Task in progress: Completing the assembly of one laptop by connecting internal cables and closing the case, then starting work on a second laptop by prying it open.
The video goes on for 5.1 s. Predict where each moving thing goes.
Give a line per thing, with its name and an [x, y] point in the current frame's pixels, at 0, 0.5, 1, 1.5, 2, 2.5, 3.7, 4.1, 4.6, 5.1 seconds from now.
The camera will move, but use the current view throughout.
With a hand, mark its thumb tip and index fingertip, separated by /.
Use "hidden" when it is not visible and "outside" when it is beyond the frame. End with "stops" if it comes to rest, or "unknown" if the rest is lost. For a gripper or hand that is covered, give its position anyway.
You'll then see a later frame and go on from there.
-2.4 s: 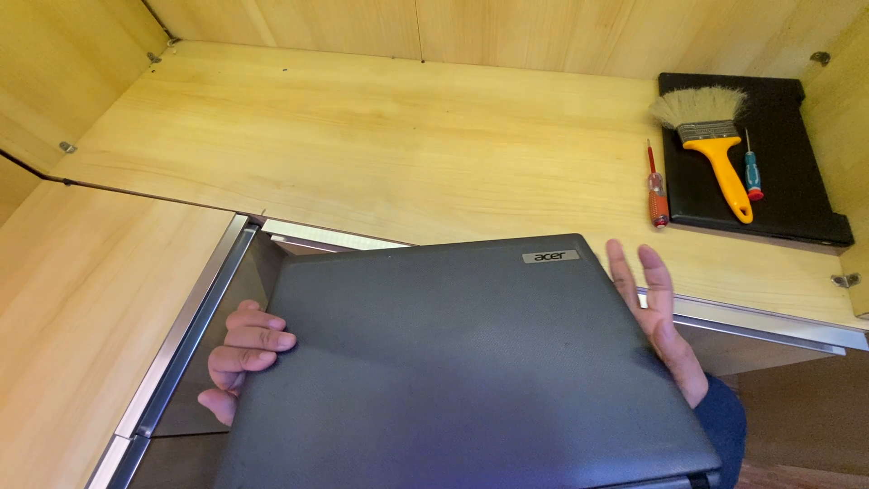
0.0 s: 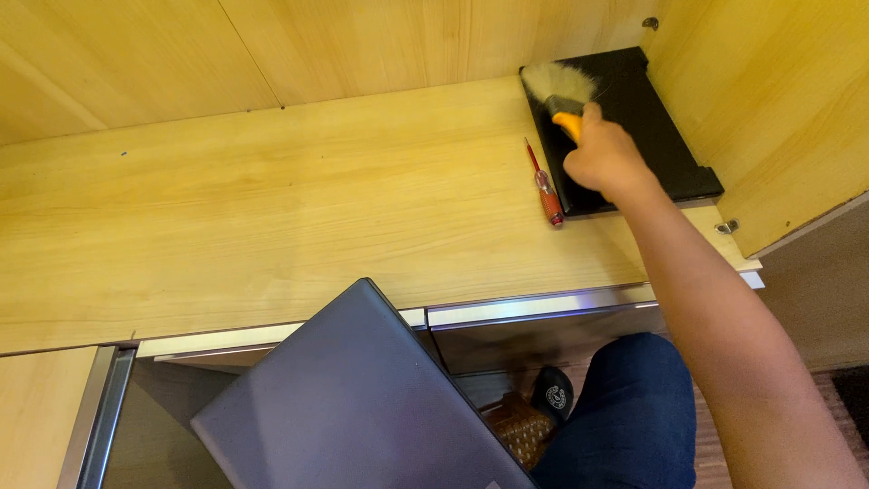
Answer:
gray Acer laptop: hidden hidden hidden [473, 235] [401, 246] [412, 251] [600, 174] [619, 183] [629, 163] [620, 130]
paintbrush with orange handle: [566, 113] [501, 148] [619, 110] [622, 80] [474, 119] [455, 128] stops
red tester screwdriver: [545, 187] [537, 215] [617, 153] [574, 146] [532, 140] [491, 134] stops
right hand: [578, 157]/[590, 120] [518, 193]/[522, 137] [613, 145]/[611, 132] [624, 114]/[639, 75] [481, 151]/[476, 116] [582, 112]/[580, 106] [771, 78]/[762, 88] [737, 244]/[726, 250] [680, 276]/[678, 280] [669, 224]/[675, 232]

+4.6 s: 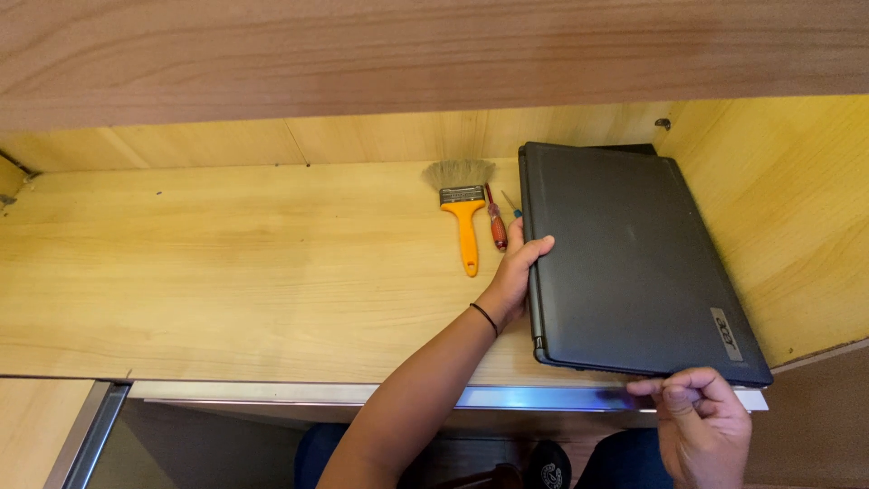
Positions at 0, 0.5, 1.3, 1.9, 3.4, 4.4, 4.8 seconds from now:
gray Acer laptop: [631, 258] [621, 229] stops
paintbrush with orange handle: [463, 204] [463, 204] [466, 197] [442, 190] [420, 197] [419, 194] [417, 210]
red tester screwdriver: [496, 219] [496, 219] [509, 201] [447, 196] [422, 204] [423, 195] [427, 220]
small blue screwdriver with red cap: [515, 209] [515, 209] [483, 243] [459, 267] [406, 265] stops
left hand: [548, 243]/[538, 220] [545, 242]/[515, 209] [519, 240]/[520, 224] [461, 234]/[459, 224] [415, 219]/[419, 214] [426, 219]/[427, 213] [404, 217]/[402, 214]
right hand: [675, 388]/[673, 392] [669, 326]/[674, 336] [656, 333]/[656, 340] [668, 322]/[670, 332] [441, 219]/[434, 211] [435, 207]/[433, 217] [405, 250]/[416, 215]

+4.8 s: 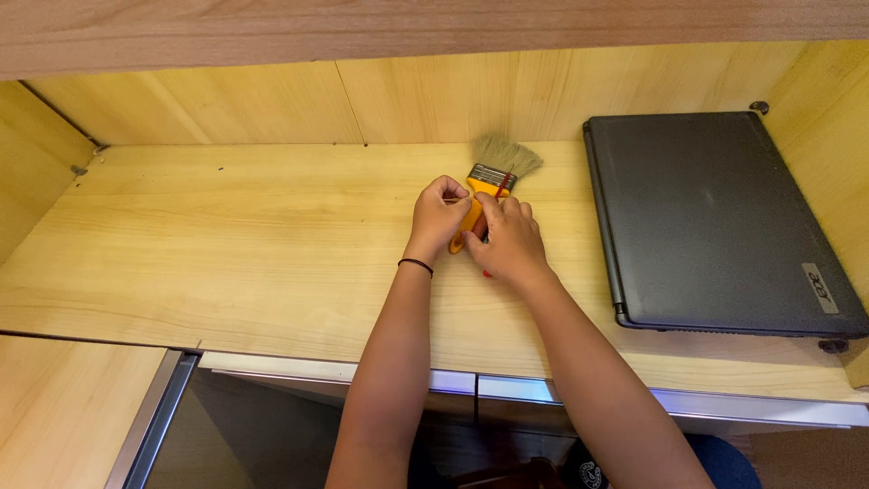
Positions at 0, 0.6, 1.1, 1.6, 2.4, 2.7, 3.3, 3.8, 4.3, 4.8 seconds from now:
red tester screwdriver: [492, 206] [495, 189] [504, 192] [503, 196] [502, 191] [506, 192] stops
left hand: [466, 203]/[464, 199] [474, 202]/[475, 200] [466, 177]/[472, 173] [462, 173]/[466, 169] [464, 186]/[467, 181] [460, 183]/[464, 177] [457, 179]/[461, 171] [456, 179]/[461, 173] [455, 179]/[460, 173] [439, 175]/[442, 171]
right hand: [468, 236]/[480, 201] [500, 219]/[489, 204] [506, 210]/[500, 190] [513, 213]/[506, 196] [521, 209]/[510, 195] [524, 208]/[515, 192] [519, 207]/[509, 192] [518, 206]/[508, 190] [518, 206]/[508, 191] [518, 208]/[518, 196]

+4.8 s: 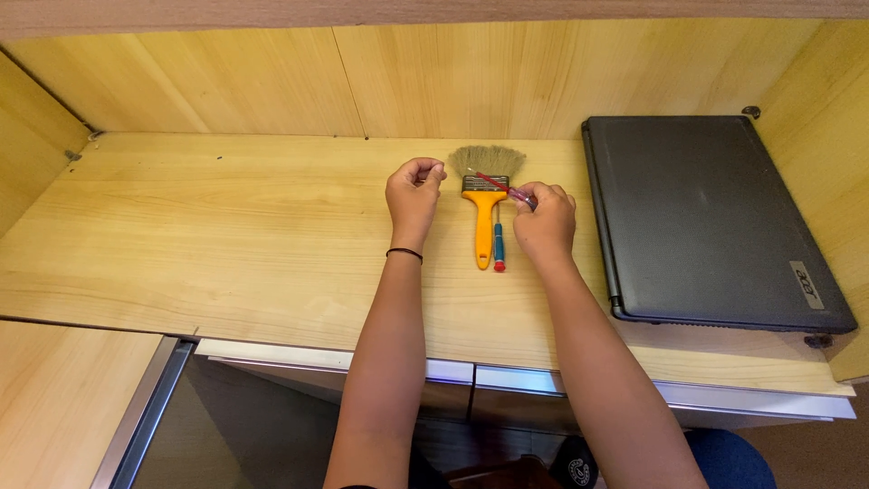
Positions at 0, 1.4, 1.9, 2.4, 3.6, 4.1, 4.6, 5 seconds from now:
paintbrush with orange handle: [485, 193] [485, 193] [485, 193] [485, 193] [485, 193] [481, 188] [390, 194] [256, 212]
red tester screwdriver: [509, 190] [524, 208] [524, 208] [524, 208] [524, 208] [468, 205] [413, 201] [267, 221]
small blue screwdriver with red cap: [498, 240] [498, 240] [498, 240] [498, 240] [498, 240] [448, 253] [402, 265] [247, 286]
blue and black Acer laptop: hidden hidden hidden outside hidden hidden [700, 422] [511, 304]
left hand: [440, 171]/[443, 167] [451, 204]/[457, 199] [447, 205]/[452, 198] [462, 223]/[463, 192] outside [537, 222]/[512, 182] [419, 217]/[411, 185] [272, 236]/[274, 205]

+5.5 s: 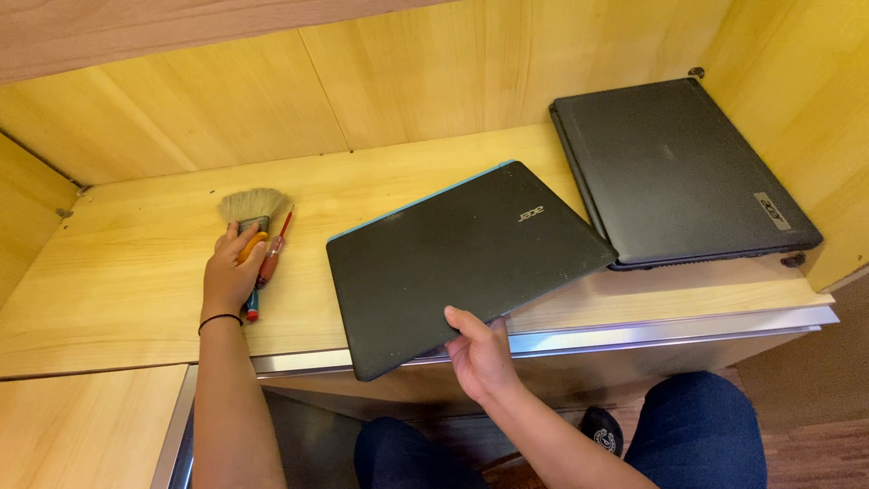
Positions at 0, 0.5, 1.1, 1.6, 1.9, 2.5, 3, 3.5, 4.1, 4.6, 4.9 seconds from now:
blue and black Acer laptop: [462, 265] [465, 257] [481, 250] [481, 250] [472, 227] [451, 213] [446, 216] [427, 227] [422, 233] [427, 185] [424, 165]
left hand: [264, 243]/[259, 223] [442, 351]/[452, 305] [444, 335]/[447, 295] [382, 207]/[383, 196] [340, 89]/[339, 82] [344, 166]/[321, 108] [396, 279]/[397, 239] [339, 326]/[351, 302] [297, 252]/[242, 202] [288, 200]/[298, 208] [292, 214]/[305, 215]
right hand: [448, 310]/[463, 300] [472, 338]/[460, 338] [482, 334]/[465, 321] [547, 284]/[549, 260] [544, 289]/[555, 264] [544, 289]/[556, 261] [550, 292]/[596, 247] [558, 282]/[586, 258] [593, 179]/[591, 159] [557, 97]/[555, 119] [558, 166]/[548, 171]

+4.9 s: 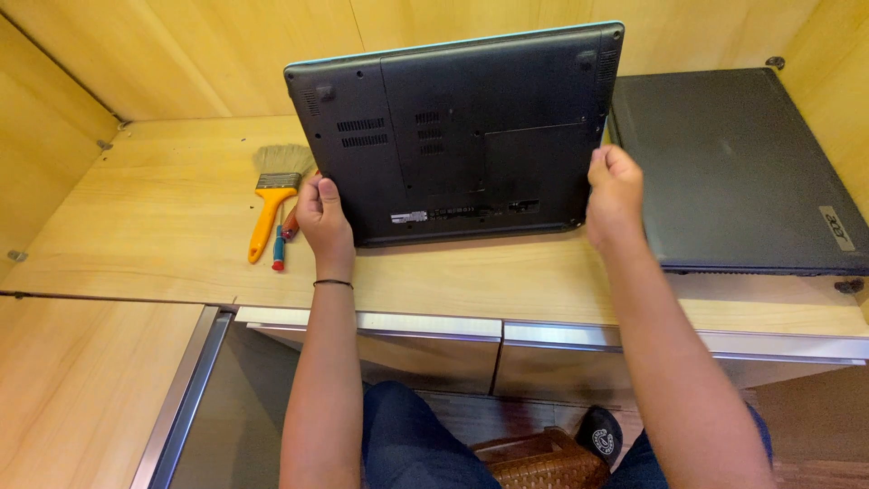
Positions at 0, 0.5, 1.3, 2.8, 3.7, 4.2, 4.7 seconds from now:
red tester screwdriver: [293, 220] [293, 220] [293, 220] [293, 220] [319, 284] [507, 319] [499, 387]
blue and black Acer laptop: [458, 139] [456, 156] [449, 164] [449, 155] [449, 155] [449, 155] [476, 185]
left hand: [318, 176]/[331, 179] [321, 187]/[329, 191] [303, 196]/[326, 188] [275, 259]/[264, 238] [331, 324]/[320, 326] [354, 275]/[337, 246] [426, 304]/[412, 271]
right hand: [602, 156]/[590, 160] [591, 181]/[578, 178] [596, 173]/[594, 181] [605, 300]/[584, 252] [555, 355]/[532, 336] [510, 359]/[497, 331] [513, 406]/[496, 367]

